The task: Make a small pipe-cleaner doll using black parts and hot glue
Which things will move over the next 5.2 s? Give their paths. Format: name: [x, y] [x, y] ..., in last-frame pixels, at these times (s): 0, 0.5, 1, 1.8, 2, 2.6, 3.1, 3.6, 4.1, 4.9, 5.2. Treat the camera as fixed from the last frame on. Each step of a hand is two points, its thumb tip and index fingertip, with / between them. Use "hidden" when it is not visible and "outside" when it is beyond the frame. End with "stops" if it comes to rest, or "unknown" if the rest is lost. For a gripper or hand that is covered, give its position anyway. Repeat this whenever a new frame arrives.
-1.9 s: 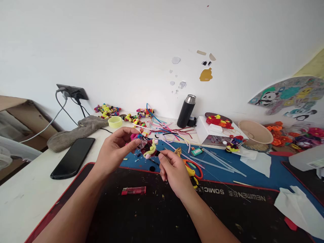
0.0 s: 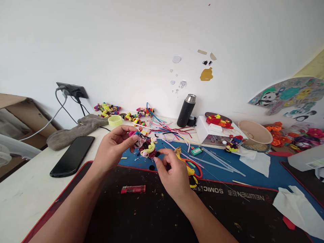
multicolored pipe-cleaner doll: [144, 144] [144, 144] [144, 144] [143, 144] [143, 144] [129, 133] [131, 136] [132, 134] [132, 137] [127, 137] [127, 137]
left hand: [139, 137]/[136, 131] [139, 136]/[137, 132] [140, 137]/[137, 133] [139, 137]/[136, 132] [139, 137]/[136, 132] [125, 126]/[121, 124] [133, 133]/[132, 129] [127, 130]/[125, 128] [125, 136]/[125, 134] [151, 168]/[155, 167] [150, 169]/[153, 168]
right hand: [157, 157]/[157, 154] [157, 158]/[157, 155] [159, 158]/[157, 155] [157, 158]/[157, 155] [157, 158]/[157, 158] [155, 157]/[157, 162] [155, 159]/[155, 163] [154, 161]/[154, 165] [151, 163]/[152, 167] [162, 152]/[162, 156] [162, 151]/[162, 155]

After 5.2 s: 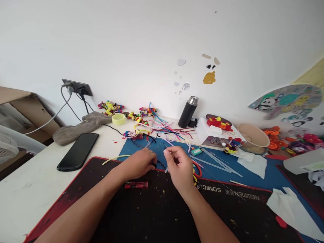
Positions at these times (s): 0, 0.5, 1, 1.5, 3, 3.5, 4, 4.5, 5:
yellow hot glue gun: hidden [178, 162] [179, 162] [185, 155] [172, 146] stops
small black round piece: [154, 165] [157, 157] [156, 150] [155, 148] [152, 140] stops
left hand: [152, 166]/[155, 166] [158, 157]/[157, 157] [157, 151]/[156, 150] [157, 150]/[155, 147] [154, 141]/[151, 141] stops
right hand: [166, 150]/[165, 153] [181, 159]/[181, 158] [179, 168]/[181, 156] [185, 158]/[185, 154] [170, 147]/[167, 156] [167, 149]/[168, 160] [168, 149]/[171, 164] [167, 151]/[172, 167] [168, 150]/[173, 166]

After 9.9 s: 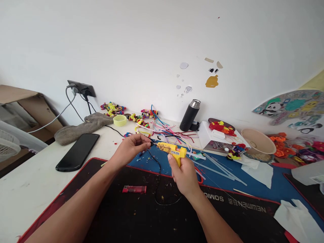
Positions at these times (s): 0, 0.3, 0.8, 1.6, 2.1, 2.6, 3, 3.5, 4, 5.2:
yellow hot glue gun: [172, 150] [172, 150] [171, 151] [171, 151] [171, 151] [171, 151] [170, 151] [170, 151] [174, 155] [174, 174]
left hand: [154, 144]/[150, 144] [155, 145]/[151, 145] [156, 145]/[152, 146] [155, 144]/[150, 144] [155, 143]/[150, 143] [153, 143]/[149, 143] [153, 143]/[149, 143] [152, 142]/[149, 142] [150, 140]/[149, 138] [157, 151]/[154, 148]
right hand: [169, 154]/[174, 172] [168, 154]/[173, 171] [168, 155]/[173, 173] [167, 155]/[173, 172] [168, 155]/[174, 172] [168, 154]/[173, 171] [167, 155]/[173, 170] [167, 156]/[174, 169] [169, 157]/[169, 164] [174, 164]/[175, 170]

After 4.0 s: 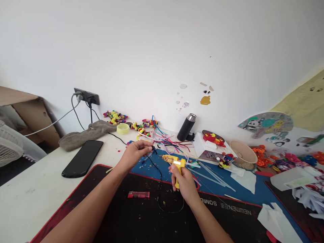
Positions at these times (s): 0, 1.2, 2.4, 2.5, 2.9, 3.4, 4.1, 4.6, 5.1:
multicolored pipe-cleaner doll: [131, 142] [131, 142] [131, 142] [131, 142] [141, 145] [141, 147] [143, 147] [144, 148] [147, 149]
yellow hot glue gun: [175, 163] [176, 180] [183, 174] stops
small black round piece: [153, 148] [160, 155] [166, 153] [165, 154] [163, 156] [158, 159] [155, 163] stops
left hand: [155, 149]/[153, 146] [162, 158]/[158, 156] [135, 136]/[134, 134] [133, 139]/[133, 135] [131, 149]/[136, 140] [134, 148]/[137, 142] [133, 150]/[139, 143] [142, 149]/[139, 139] [145, 149]/[141, 139]
right hand: [172, 164]/[170, 171] [175, 170]/[176, 176] [165, 155]/[166, 158] [166, 155]/[166, 159] [164, 157]/[164, 160] [159, 161]/[159, 164] [156, 164]/[157, 167] stops

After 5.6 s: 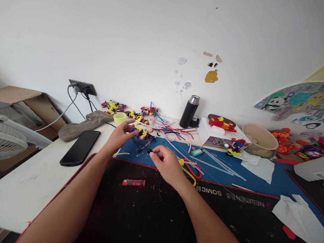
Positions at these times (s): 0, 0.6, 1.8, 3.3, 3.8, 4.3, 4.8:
multicolored pipe-cleaner doll: [140, 132] [142, 136] [144, 138] [145, 137] [147, 139] stops
small black round piece: [149, 151] [150, 152] [152, 151] [155, 146] [157, 147] [156, 145] hidden
left hand: [140, 131]/[137, 120] [143, 133]/[143, 122] [145, 136]/[145, 125] [147, 135]/[146, 125] [149, 137]/[147, 126] [149, 136]/[147, 125] [151, 141]/[150, 125]
right hand: [150, 153]/[152, 155] [151, 153]/[152, 156] [151, 152]/[153, 156] [153, 149]/[153, 153] [153, 149]/[154, 154] [154, 145]/[155, 151] [155, 145]/[154, 150]

